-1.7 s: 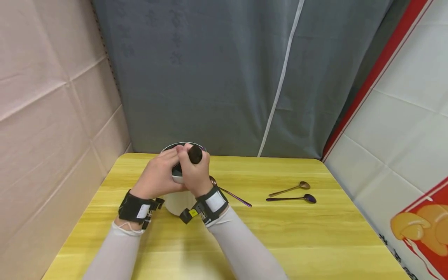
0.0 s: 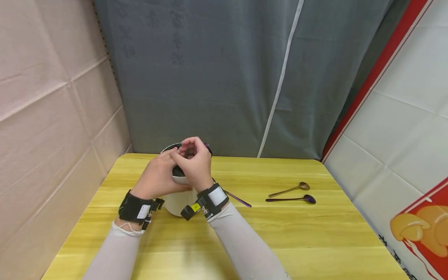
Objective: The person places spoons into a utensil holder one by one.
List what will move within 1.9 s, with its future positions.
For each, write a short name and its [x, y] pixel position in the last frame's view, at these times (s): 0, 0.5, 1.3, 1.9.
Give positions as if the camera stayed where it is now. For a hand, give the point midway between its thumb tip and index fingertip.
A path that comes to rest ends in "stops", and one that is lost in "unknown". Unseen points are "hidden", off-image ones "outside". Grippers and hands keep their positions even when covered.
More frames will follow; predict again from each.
black spoon: [188, 156] [170, 161] stops
right hand: [177, 149] [177, 145] [218, 167] [266, 156]

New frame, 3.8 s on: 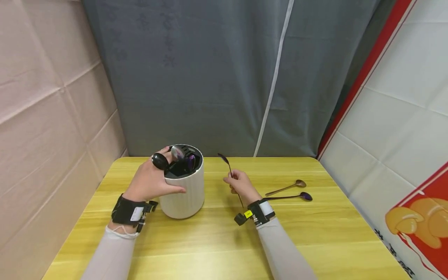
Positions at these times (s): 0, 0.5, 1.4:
long iridescent purple spoon: [232, 177] [240, 183] [226, 151]
right hand: [228, 181] [241, 170] [249, 139]

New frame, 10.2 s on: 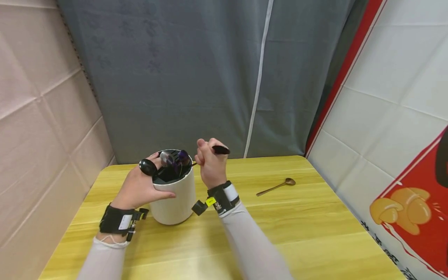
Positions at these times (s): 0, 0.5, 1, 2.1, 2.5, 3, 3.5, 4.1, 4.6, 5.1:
long dark purple spoon: [201, 161] [186, 159] [180, 158] [179, 159] hidden hidden hidden hidden hidden hidden
gold spoon: [276, 187] [276, 187] [276, 187] [276, 187] [276, 187] [276, 187] [275, 188] [287, 186] [276, 184] [273, 178]
right hand: [205, 150] [180, 156] [173, 153] [179, 147] [202, 153] [265, 167] [284, 184] [287, 186] [277, 183] [276, 169]

